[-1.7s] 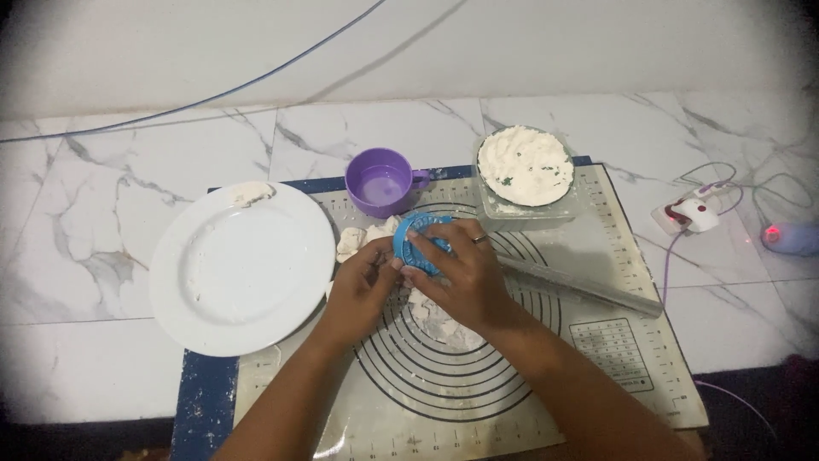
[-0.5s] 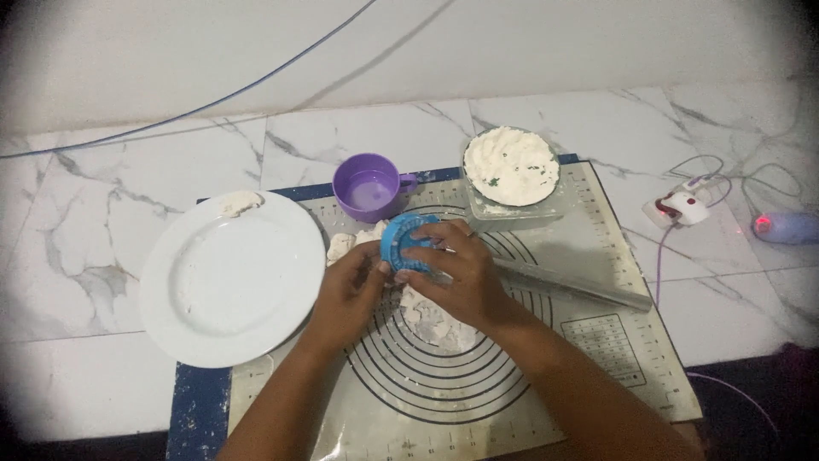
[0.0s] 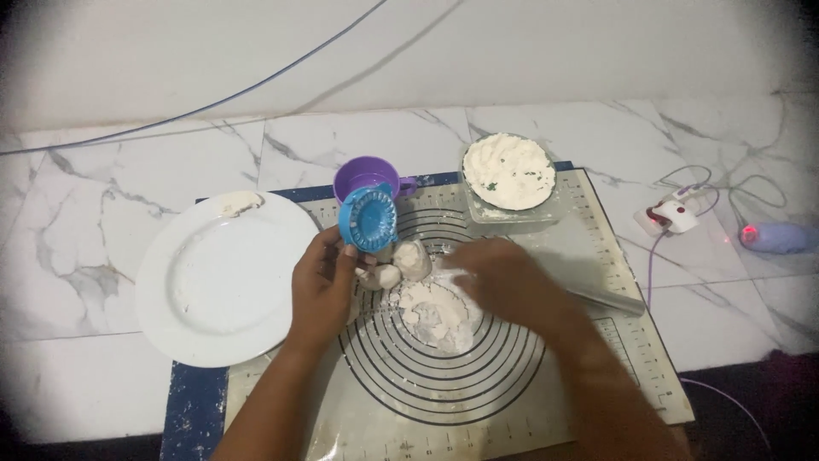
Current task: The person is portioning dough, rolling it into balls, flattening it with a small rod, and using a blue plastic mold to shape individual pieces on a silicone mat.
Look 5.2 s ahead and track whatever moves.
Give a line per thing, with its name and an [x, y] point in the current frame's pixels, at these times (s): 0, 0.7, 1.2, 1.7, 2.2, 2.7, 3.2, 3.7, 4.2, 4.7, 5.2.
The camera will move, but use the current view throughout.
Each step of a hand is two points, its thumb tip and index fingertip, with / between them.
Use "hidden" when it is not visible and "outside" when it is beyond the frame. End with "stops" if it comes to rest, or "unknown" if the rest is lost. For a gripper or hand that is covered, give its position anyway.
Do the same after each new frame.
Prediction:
blue plastic dumpling mold: [369, 219] [377, 226] [397, 247] [399, 257] [402, 263] [401, 271] [400, 272] [403, 279] [404, 281] [407, 285] [399, 283]
metal rolling rod: [571, 289] [571, 289] [571, 289] [530, 273] [545, 308] stops
small thin scraping blade: hidden hidden hidden [461, 246] [433, 241] [429, 253] [426, 253] [419, 257] [420, 258] [417, 263] [416, 265]
left hand: [352, 249]/[356, 227] [356, 252]/[364, 229] [354, 249]/[376, 231] [360, 245]/[382, 244] [367, 250]/[383, 259] [367, 252]/[388, 257] [369, 251]/[390, 258] [368, 249]/[391, 259] [369, 249]/[391, 261] [372, 253]/[394, 265] [367, 247]/[387, 264]
right hand: [459, 275]/[449, 267] [503, 294]/[506, 287] [498, 291]/[487, 276] [483, 248]/[478, 245] [445, 253]/[451, 245] [438, 256]/[444, 254] [433, 253]/[438, 250] [429, 264]/[430, 259] [433, 265]/[433, 254] [434, 266]/[429, 262] [431, 263]/[428, 261]

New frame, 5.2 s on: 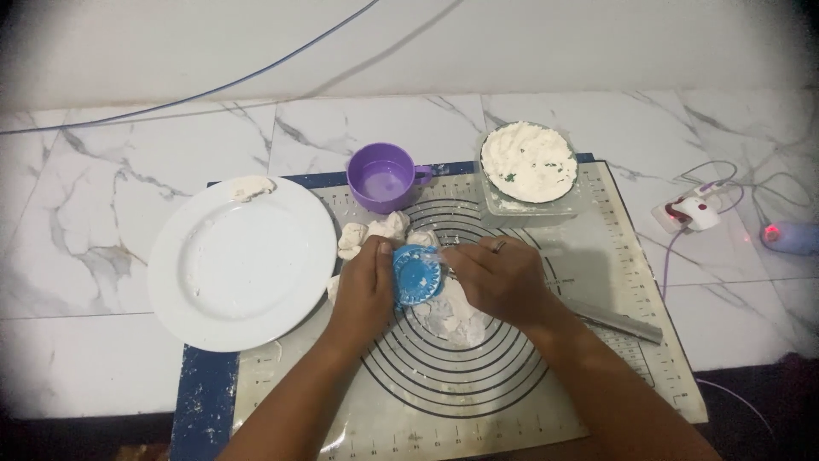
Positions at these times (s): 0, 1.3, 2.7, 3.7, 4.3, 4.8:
blue plastic dumpling mold: [415, 275] [420, 280] [417, 282] [415, 265] [403, 256] [376, 277]
small thin scraping blade: [433, 257] [428, 273] [431, 263] [435, 252] [431, 258] hidden
left hand: [383, 238]/[402, 255] [392, 242]/[408, 258] [391, 244]/[405, 264] [377, 242]/[392, 258] [390, 260]/[392, 267] [343, 240]/[360, 267]
right hand: [447, 255]/[445, 253] [444, 264]/[441, 267] [450, 260]/[452, 262] [441, 252]/[447, 249] [441, 259]/[446, 265] [477, 243]/[483, 248]

